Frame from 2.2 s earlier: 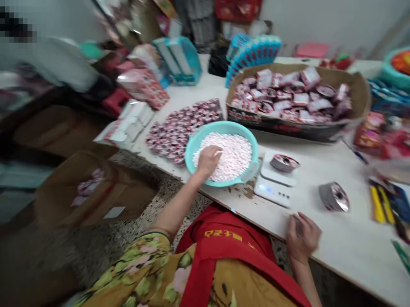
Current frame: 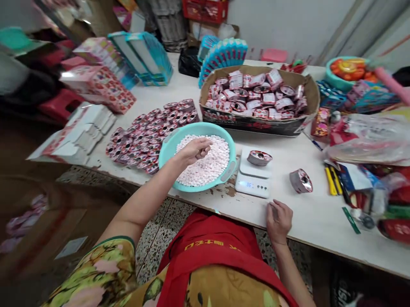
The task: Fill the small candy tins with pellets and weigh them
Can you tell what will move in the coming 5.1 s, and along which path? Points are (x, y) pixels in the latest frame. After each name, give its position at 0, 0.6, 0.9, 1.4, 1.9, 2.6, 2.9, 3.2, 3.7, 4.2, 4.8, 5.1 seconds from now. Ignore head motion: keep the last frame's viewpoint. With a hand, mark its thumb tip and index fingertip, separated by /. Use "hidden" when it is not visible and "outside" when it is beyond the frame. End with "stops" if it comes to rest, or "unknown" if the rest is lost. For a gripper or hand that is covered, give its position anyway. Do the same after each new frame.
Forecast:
small pink oval candy tin: (259, 158) (259, 158) (259, 158) (259, 158) (259, 158) (259, 158) (259, 158) (259, 158) (259, 158) (259, 158) (193, 113) (123, 170)
left hand: (216, 146)/(212, 146) (259, 146)/(259, 146) (226, 144)/(222, 145) (208, 153)/(211, 153) (206, 142)/(205, 143) (262, 159)/(262, 157) (249, 144)/(250, 146) (209, 150)/(213, 149) (208, 156)/(209, 155) (239, 152)/(241, 150) (197, 122)/(191, 113) (121, 152)/(113, 155)

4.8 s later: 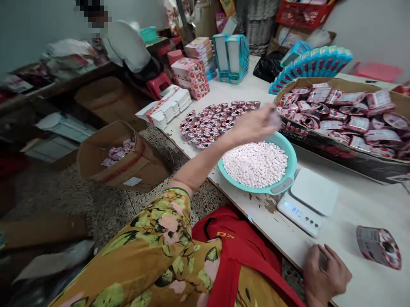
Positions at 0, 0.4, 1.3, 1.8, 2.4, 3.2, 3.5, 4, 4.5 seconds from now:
small pink oval candy tin: (274, 119) (184, 147) hidden hidden hidden hidden hidden hidden hidden
small pink oval candy tin: (378, 246) (378, 246) (378, 246) (378, 246) (378, 246) (376, 241) (332, 197) (323, 193) (323, 193)
left hand: (276, 129)/(270, 118) (189, 132)/(181, 132) (184, 133)/(177, 132) (219, 150)/(208, 134) (219, 139)/(208, 127) (244, 167)/(244, 157) (243, 165)/(241, 156) (242, 166)/(241, 157) (243, 166)/(242, 159)
right hand: (316, 246)/(318, 247) (315, 242)/(316, 246) (315, 243)/(316, 245) (315, 245)/(319, 247) (312, 243)/(317, 245) (363, 234)/(381, 241) (322, 195)/(335, 193) (352, 247)/(360, 247) (326, 254)/(327, 252)

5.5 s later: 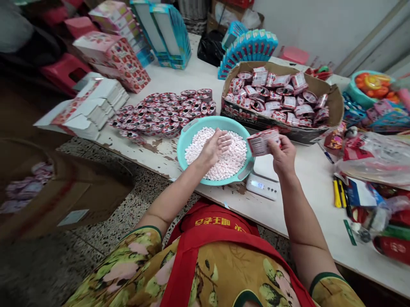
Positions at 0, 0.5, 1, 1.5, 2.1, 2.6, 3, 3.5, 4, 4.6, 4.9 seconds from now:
small pink oval candy tin: (263, 142) (233, 151) (276, 159) (273, 165) stops
left hand: (221, 127)/(228, 133) (227, 135)/(229, 136) (221, 142)/(221, 145) (214, 147)/(213, 146) (218, 152)/(216, 150) (220, 160)/(219, 159) (215, 139)/(211, 140) (270, 158)/(272, 162) (278, 162)/(280, 165) (256, 139)/(251, 141) (266, 158)/(267, 161)
right hand: (267, 140)/(267, 139) (232, 148)/(236, 143) (267, 161)/(276, 157) (280, 168)/(289, 163) (298, 193)/(300, 192) (297, 189)/(298, 189) (299, 190)/(300, 189) (299, 192)/(298, 191) (305, 200)/(304, 199) (304, 200)/(303, 199) (303, 197)/(301, 196)

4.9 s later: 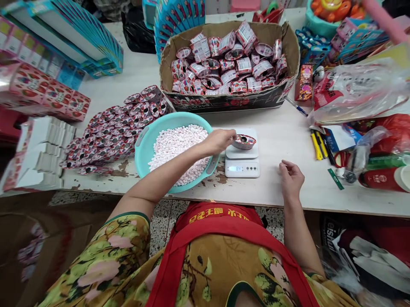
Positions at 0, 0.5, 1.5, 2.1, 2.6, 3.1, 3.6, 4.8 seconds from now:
small pink oval candy tin: (243, 142) (243, 142) (243, 142) (243, 142) (243, 142) (223, 112) (126, 157) hidden
small pink oval candy tin: hidden hidden hidden hidden hidden hidden (227, 71) (202, 85)
left hand: (231, 140)/(235, 141) (197, 138)/(198, 137) (195, 144)/(195, 141) (234, 128)/(237, 130) (222, 130)/(223, 132) (220, 118)/(221, 107) (138, 154)/(138, 145) (192, 145)/(183, 141)
right hand: (281, 164)/(282, 163) (289, 166)/(289, 164) (286, 165)/(286, 163) (290, 168)/(290, 166) (283, 164)/(284, 163) (279, 144)/(282, 141) (222, 76)/(224, 68) (193, 72)/(202, 72)

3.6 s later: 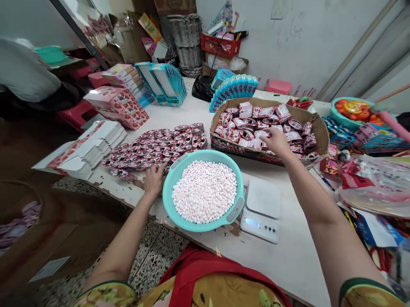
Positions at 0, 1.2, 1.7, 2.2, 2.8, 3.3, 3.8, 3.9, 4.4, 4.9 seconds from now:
small pink oval candy tin: (263, 135) (248, 144) (237, 175) (213, 184) (215, 181) (214, 178) (216, 177) (216, 177) (220, 180) (227, 183)
left hand: (164, 174)/(167, 166) (216, 184)/(207, 175) (208, 174)/(207, 175) (195, 150)/(202, 159) (204, 149)/(203, 160) (205, 147)/(205, 159) (210, 146)/(207, 159) (209, 146)/(207, 160) (212, 145)/(213, 159) (212, 168)/(212, 163)
right hand: (259, 137)/(261, 132) (246, 137)/(249, 135) (232, 172)/(236, 163) (205, 190)/(206, 180) (207, 187)/(209, 178) (206, 186)/(208, 179) (208, 183)/(209, 173) (208, 182)/(209, 172) (210, 186)/(212, 175) (220, 188)/(223, 175)

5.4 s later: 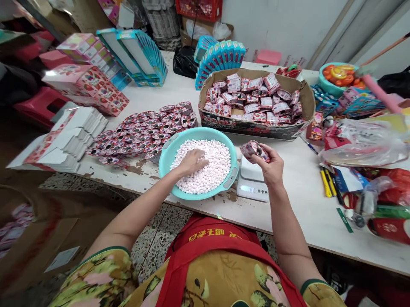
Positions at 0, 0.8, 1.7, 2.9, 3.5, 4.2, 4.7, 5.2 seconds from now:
small pink oval candy tin: (254, 152) (259, 163) (241, 144) (246, 156) (261, 164) (261, 164) (263, 165) (226, 159)
left hand: (208, 158)/(206, 152) (203, 158)/(201, 157) (203, 136)/(210, 140) (207, 150)/(203, 143) (201, 152)/(200, 156) (229, 155)/(230, 151) (263, 155)/(264, 154) (215, 138)/(223, 142)
right hand: (250, 156)/(255, 146) (281, 157)/(276, 156) (233, 148)/(237, 144) (239, 163)/(246, 153) (286, 163)/(288, 159) (290, 184)/(292, 183) (262, 172)/(270, 166) (223, 151)/(230, 151)

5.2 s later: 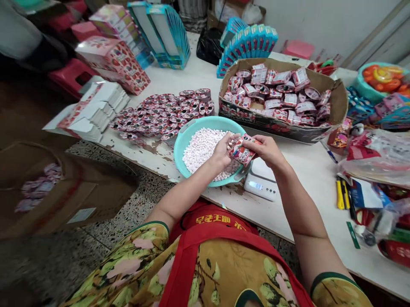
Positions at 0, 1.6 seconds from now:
small pink oval candy tin: (242, 151) (277, 160)
left hand: (232, 128)/(239, 134) (245, 140)/(244, 137)

